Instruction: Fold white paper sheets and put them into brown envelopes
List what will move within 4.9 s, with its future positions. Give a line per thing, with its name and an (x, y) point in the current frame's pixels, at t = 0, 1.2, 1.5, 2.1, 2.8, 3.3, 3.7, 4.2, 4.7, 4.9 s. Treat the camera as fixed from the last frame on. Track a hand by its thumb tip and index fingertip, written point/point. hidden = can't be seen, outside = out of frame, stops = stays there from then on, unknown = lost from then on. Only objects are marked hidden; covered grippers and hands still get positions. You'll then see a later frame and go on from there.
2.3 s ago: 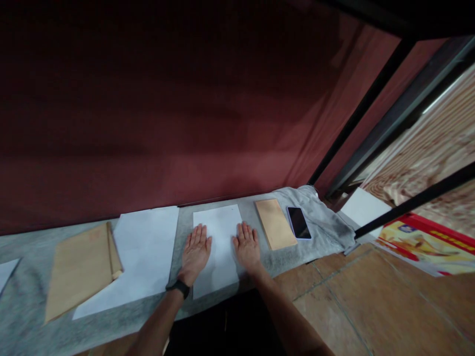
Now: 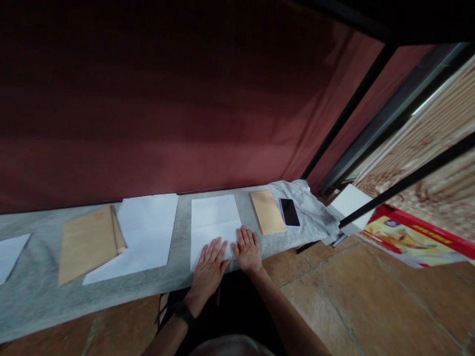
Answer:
white paper sheet: (216, 229) (216, 229) (216, 229) (216, 229) (216, 229) (216, 229) (216, 230) (210, 228) (204, 213) (206, 209)
left hand: (226, 261)/(226, 244) (200, 212)/(194, 204) (231, 212)/(231, 203) (201, 224)/(195, 214) (209, 243)/(205, 229) (193, 233)/(196, 229) (198, 227)/(192, 231) (192, 229)/(187, 229) (184, 220)/(176, 222) (186, 214)/(177, 217)
right hand: (234, 244)/(238, 230) (234, 244)/(237, 230) (234, 244)/(237, 230) (232, 244)/(237, 230) (222, 238)/(223, 226) (231, 236)/(233, 224) (238, 224)/(236, 218) (231, 224)/(233, 228) (232, 214)/(232, 214) (233, 206)/(233, 208)

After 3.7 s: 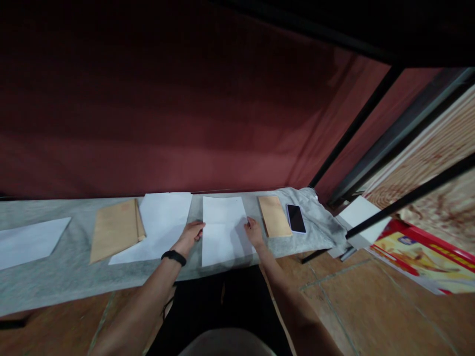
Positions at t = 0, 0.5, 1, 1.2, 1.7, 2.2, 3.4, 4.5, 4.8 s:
white paper sheet: (225, 227) (220, 224) (217, 210) (219, 206) (223, 202) (221, 231) stops
left hand: (209, 223)/(204, 227) (205, 223)/(200, 223) (200, 213)/(192, 216) (201, 209)/(193, 211) (203, 220)/(198, 226) (203, 243)/(199, 250) (212, 234)/(207, 223) (217, 231)/(214, 220) (212, 230)/(205, 221)
right hand: (246, 225)/(244, 219) (239, 224)/(240, 228) (241, 212)/(241, 213) (243, 205)/(242, 207) (247, 215)/(247, 220) (246, 239)/(245, 237) (232, 234)/(236, 222) (232, 230)/(236, 219) (235, 231)/(240, 220)

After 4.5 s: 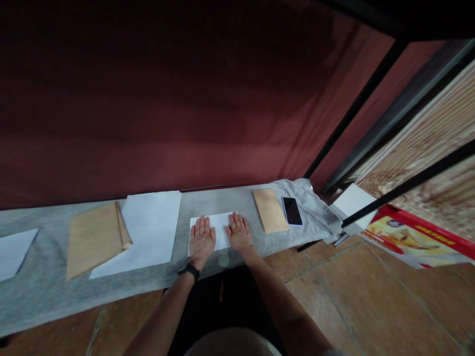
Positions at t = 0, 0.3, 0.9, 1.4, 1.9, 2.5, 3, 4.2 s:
left hand: (211, 231)/(207, 219) (206, 230)/(198, 220) (220, 248)/(216, 233) (221, 248)/(217, 233) (221, 247)/(217, 231) (221, 247)/(216, 232) (222, 248)/(217, 233) (204, 232)/(195, 222)

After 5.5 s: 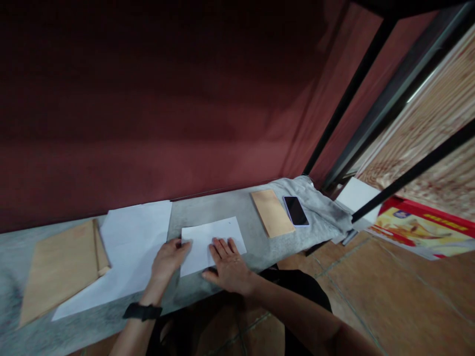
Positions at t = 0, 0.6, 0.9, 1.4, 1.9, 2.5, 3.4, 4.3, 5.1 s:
white paper sheet: (212, 244) (210, 244) (213, 240) (225, 216) (220, 236) stops
left hand: (189, 243)/(185, 247) (194, 245)/(188, 249) (197, 241)/(195, 238) (217, 235)/(215, 227) unknown
right hand: (202, 276)/(210, 247) (203, 277)/(210, 249) (209, 267)/(210, 244) (241, 221)/(236, 218) (245, 232)/(245, 224) (241, 236)/(240, 224) (235, 238)/(239, 224) (222, 234)/(222, 222) (234, 230)/(238, 216)

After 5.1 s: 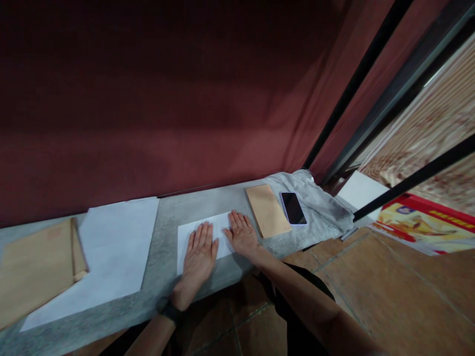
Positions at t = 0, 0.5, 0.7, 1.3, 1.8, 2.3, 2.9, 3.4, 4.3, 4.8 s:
left hand: (213, 242)/(208, 226) (210, 248)/(212, 230) (210, 246)/(208, 229) (202, 247)/(190, 232) (220, 240)/(219, 225) (218, 232)/(218, 218) (228, 256)/(228, 236) (234, 284)/(234, 258) (226, 276)/(232, 257) (209, 252)/(197, 234)
right hand: (225, 229)/(231, 214) (212, 249)/(214, 231) (217, 247)/(220, 228) (226, 242)/(231, 223) (226, 242)/(231, 223) (221, 238)/(224, 223) (223, 226)/(221, 216) (212, 241)/(208, 229) (212, 234)/(209, 221) (215, 232)/(215, 219)

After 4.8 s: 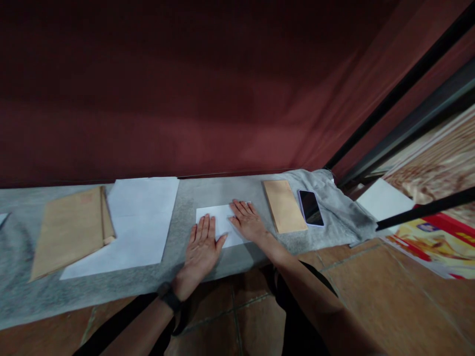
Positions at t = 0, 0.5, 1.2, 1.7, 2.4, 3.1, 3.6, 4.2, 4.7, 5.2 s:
left hand: (224, 237)/(213, 218) (222, 231)/(219, 213) (211, 232)/(205, 216) (226, 259)/(230, 236) (218, 262)/(210, 239) (226, 234)/(226, 216) (217, 224)/(210, 211) (222, 224)/(219, 209) (223, 221)/(221, 208) (216, 222)/(209, 208)
right hand: (231, 219)/(231, 206) (231, 230)/(231, 215) (245, 230)/(248, 214) (233, 259)/(232, 237) (238, 262)/(251, 233) (226, 232)/(227, 218) (233, 223)/(239, 207) (232, 220)/(236, 207) (230, 219)/(234, 206) (236, 218)/(243, 204)

